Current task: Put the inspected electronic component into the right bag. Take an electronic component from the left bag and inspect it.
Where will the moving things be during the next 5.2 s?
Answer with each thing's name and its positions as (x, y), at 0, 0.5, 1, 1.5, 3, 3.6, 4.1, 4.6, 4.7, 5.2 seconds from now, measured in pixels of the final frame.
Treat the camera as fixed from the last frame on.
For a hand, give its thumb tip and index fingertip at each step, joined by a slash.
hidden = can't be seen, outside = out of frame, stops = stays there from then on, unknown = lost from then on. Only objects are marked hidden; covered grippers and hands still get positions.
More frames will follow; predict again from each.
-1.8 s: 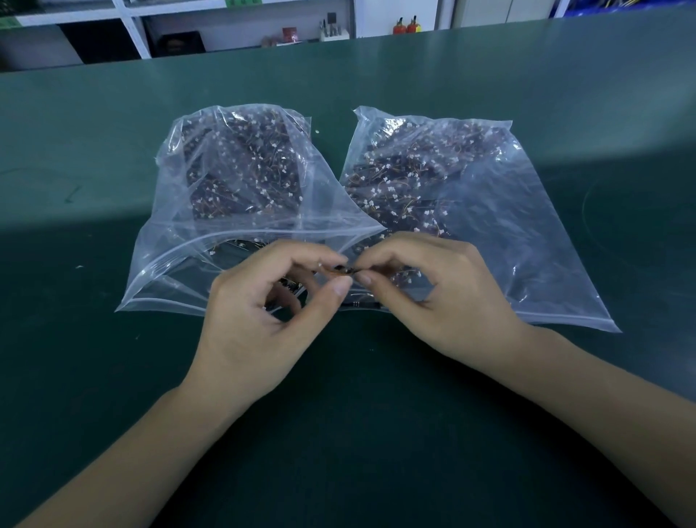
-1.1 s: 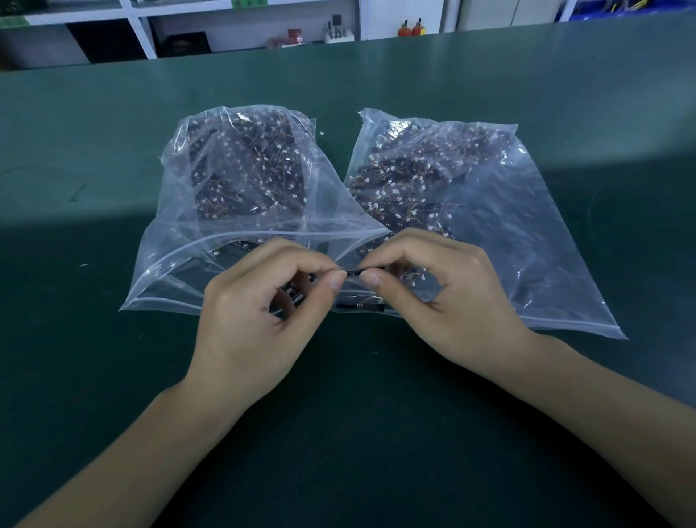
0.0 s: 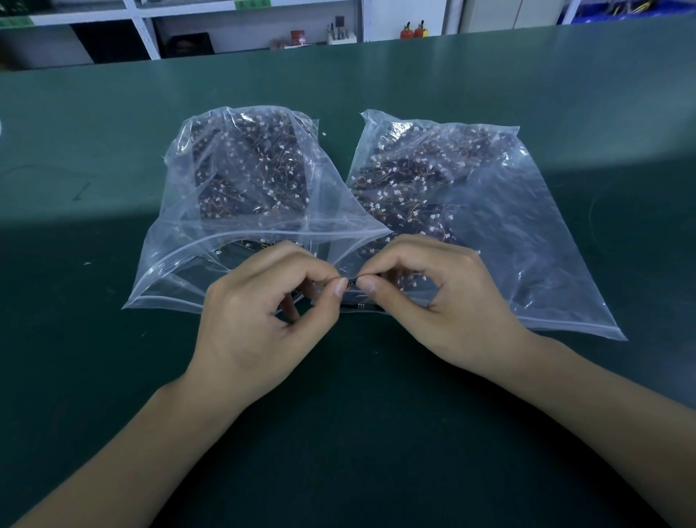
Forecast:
small black circuit strip with wire: (352, 281) (352, 268) (373, 295) (367, 292) hidden hidden hidden hidden hidden hidden
small black circuit strip with wire: hidden hidden hidden hidden (303, 283) (323, 269) (344, 295) (352, 279) stops
left hand: (331, 279)/(330, 292) (324, 271)/(327, 268) (342, 294)/(344, 293) (341, 293)/(344, 298) (303, 294)/(299, 288) (314, 271)/(315, 271) (351, 300)/(346, 255) (330, 279)/(325, 291) (333, 280)/(327, 295) (331, 281)/(329, 296)
right hand: (365, 279)/(365, 284) (381, 303)/(370, 273) (404, 264)/(387, 256) (395, 284)/(376, 283) (385, 294)/(352, 279) (364, 286)/(367, 268) (362, 290)/(360, 288) (369, 276)/(369, 281) stops

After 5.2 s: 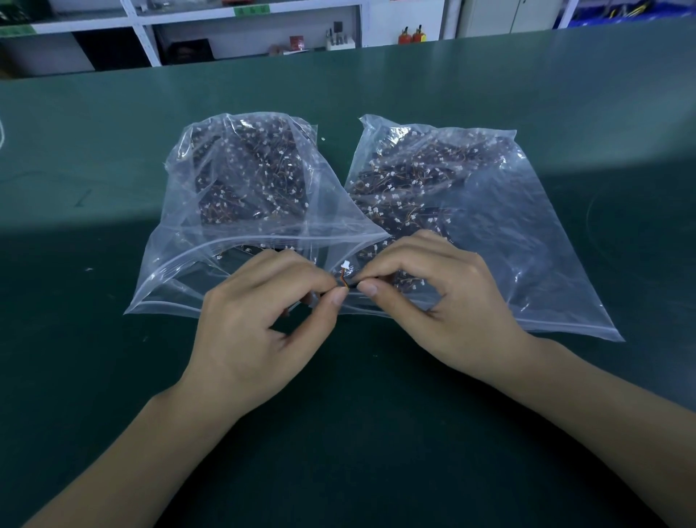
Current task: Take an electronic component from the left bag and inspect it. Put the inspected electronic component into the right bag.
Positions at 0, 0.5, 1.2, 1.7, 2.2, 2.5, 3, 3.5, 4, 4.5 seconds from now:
small black circuit strip with wire: (351, 286) (348, 288) (347, 292) (341, 274) (367, 295) (369, 288) hidden hidden hidden hidden
small black circuit strip with wire: hidden hidden hidden hidden hidden hidden hidden hidden (277, 258) (319, 262)
left hand: (330, 286)/(328, 300) (324, 287)/(323, 302) (324, 291)/(321, 306) (321, 277)/(324, 278) (337, 291)/(340, 299) (333, 286)/(341, 294) (319, 299)/(312, 310) (284, 256)/(259, 263) (274, 256)/(268, 271) (304, 271)/(309, 266)
right hand: (367, 279)/(365, 283) (364, 285)/(364, 287) (364, 289)/(364, 293) (363, 300)/(361, 267) (398, 278)/(385, 264) (393, 280)/(382, 273) (390, 288)/(377, 281) (387, 295)/(373, 287) (375, 299)/(368, 278) (373, 280)/(365, 259)

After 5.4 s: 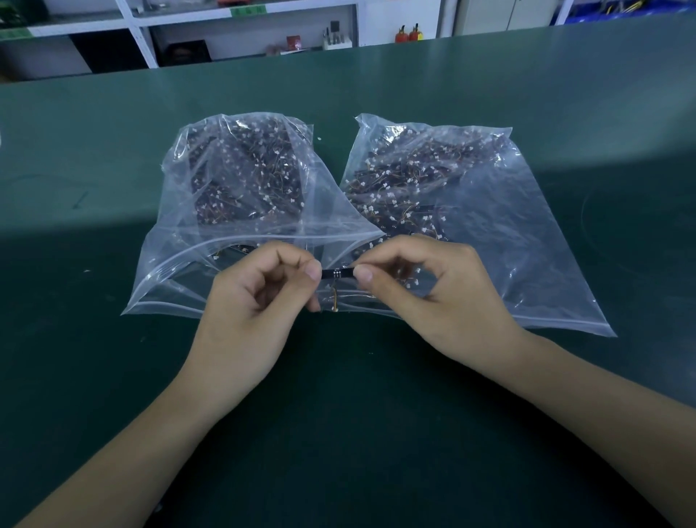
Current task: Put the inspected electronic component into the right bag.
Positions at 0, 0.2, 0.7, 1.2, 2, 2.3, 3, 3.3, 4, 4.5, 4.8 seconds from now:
small black circuit strip with wire: (337, 273) (341, 278) (340, 286) (348, 272) (346, 279) (347, 279) (346, 275) (345, 284) (360, 288) hidden hidden
left hand: (317, 267)/(317, 286) (324, 270)/(323, 285) (334, 301)/(345, 293) (346, 301)/(337, 269) (335, 285)/(329, 279) (336, 285)/(330, 280) (328, 279)/(328, 276) (316, 274)/(324, 277) (336, 286)/(335, 295) (340, 290)/(339, 293) (355, 332)/(321, 331)
right hand: (361, 272)/(359, 278) (361, 275)/(362, 285) (363, 281)/(364, 290) (370, 268)/(371, 277) (360, 279)/(367, 275) (361, 277)/(368, 274) (357, 283)/(363, 269) (376, 302)/(361, 273) (380, 277)/(372, 267) (375, 281)/(365, 279) (376, 283)/(368, 277)

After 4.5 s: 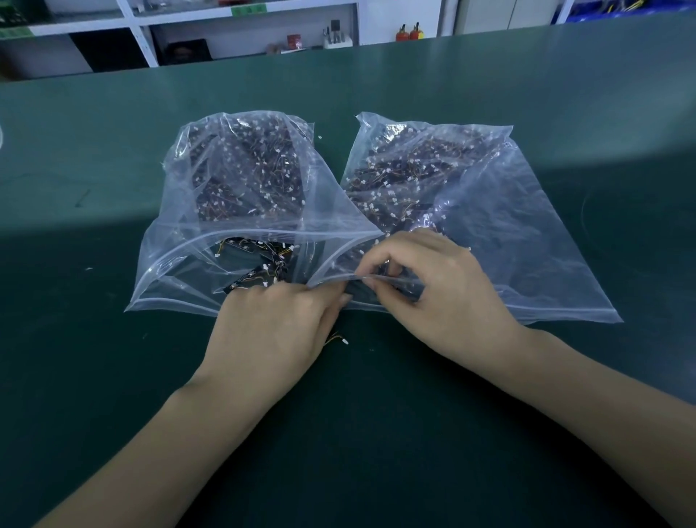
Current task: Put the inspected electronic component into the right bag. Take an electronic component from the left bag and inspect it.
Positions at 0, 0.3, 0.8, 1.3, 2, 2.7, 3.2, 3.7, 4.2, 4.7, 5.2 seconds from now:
small black circuit strip with wire: (332, 340) (331, 333) (336, 308) (342, 282) (346, 275) (350, 275) (347, 275) (347, 279) (352, 275) (365, 287) (364, 282)
left hand: (341, 287)/(340, 290) (357, 329)/(322, 328) (350, 323)/(346, 323) (324, 275)/(314, 270) (333, 283)/(331, 280) (335, 287)/(336, 287) (330, 285)/(332, 285) (330, 285)/(332, 288) (330, 283)/(332, 280) (332, 280)/(335, 285) (328, 272)/(333, 291)
right hand: (376, 278)/(366, 276) (377, 281)/(369, 274) (359, 289)/(364, 274) (362, 273)/(367, 301) (362, 274)/(360, 281) (364, 273)/(362, 281) (361, 274)/(359, 282) (361, 276)/(359, 285) (365, 302)/(359, 270) (386, 264)/(376, 260) (385, 264)/(371, 261)

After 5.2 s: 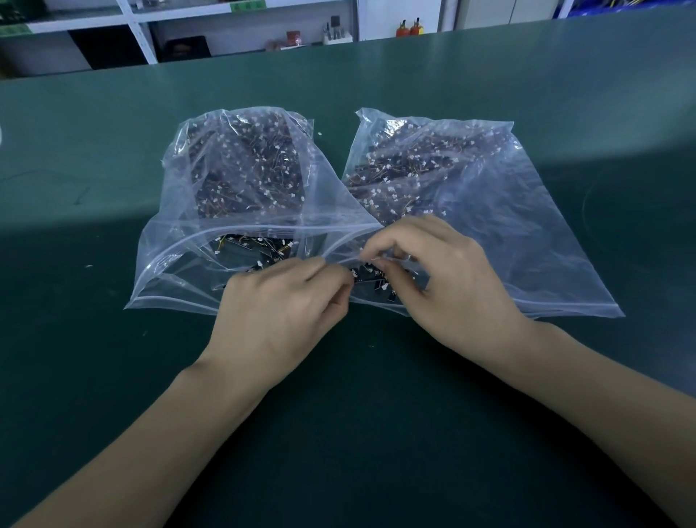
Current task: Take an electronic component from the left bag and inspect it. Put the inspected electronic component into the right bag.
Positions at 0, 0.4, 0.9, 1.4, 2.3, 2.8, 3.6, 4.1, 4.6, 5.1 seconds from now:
small black circuit strip with wire: hidden hidden hidden hidden (329, 265) (354, 282) (335, 293) (342, 260) (346, 264) (346, 265)
left hand: (328, 269)/(333, 287) (349, 284)/(351, 285) (277, 261)/(263, 255) (279, 264)/(262, 276) (316, 263)/(314, 255) (335, 276)/(338, 286) (313, 249)/(324, 271) (334, 272)/(331, 269) (333, 272)/(330, 271) (332, 274)/(327, 273)
right hand: (385, 260)/(371, 258) (382, 267)/(366, 264) (372, 292)/(364, 276) (369, 295)/(358, 275) (352, 297)/(352, 261) (348, 305)/(344, 279) (354, 283)/(352, 287) (364, 265)/(359, 271) (362, 269)/(359, 260) (362, 271)/(361, 264)

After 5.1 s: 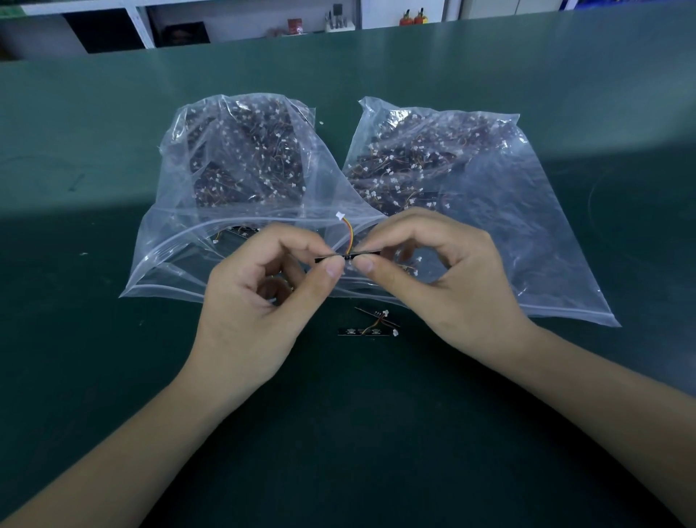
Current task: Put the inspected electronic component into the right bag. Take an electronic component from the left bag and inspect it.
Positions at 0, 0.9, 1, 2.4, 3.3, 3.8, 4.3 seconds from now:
small black circuit strip with wire: (377, 317) (377, 317) (377, 317) (382, 322) (345, 261) (349, 256) (350, 257)
left hand: (334, 265)/(328, 264) (316, 252)/(322, 258) (325, 261)/(326, 265) (371, 327)/(372, 324) (331, 264)/(336, 268) (337, 265)/(336, 249) (335, 261)/(331, 256)
right hand: (364, 262)/(364, 255) (379, 288)/(370, 262) (382, 279)/(372, 264) (379, 269)/(373, 251) (355, 274)/(369, 265) (364, 261)/(364, 253) (362, 263)/(367, 258)

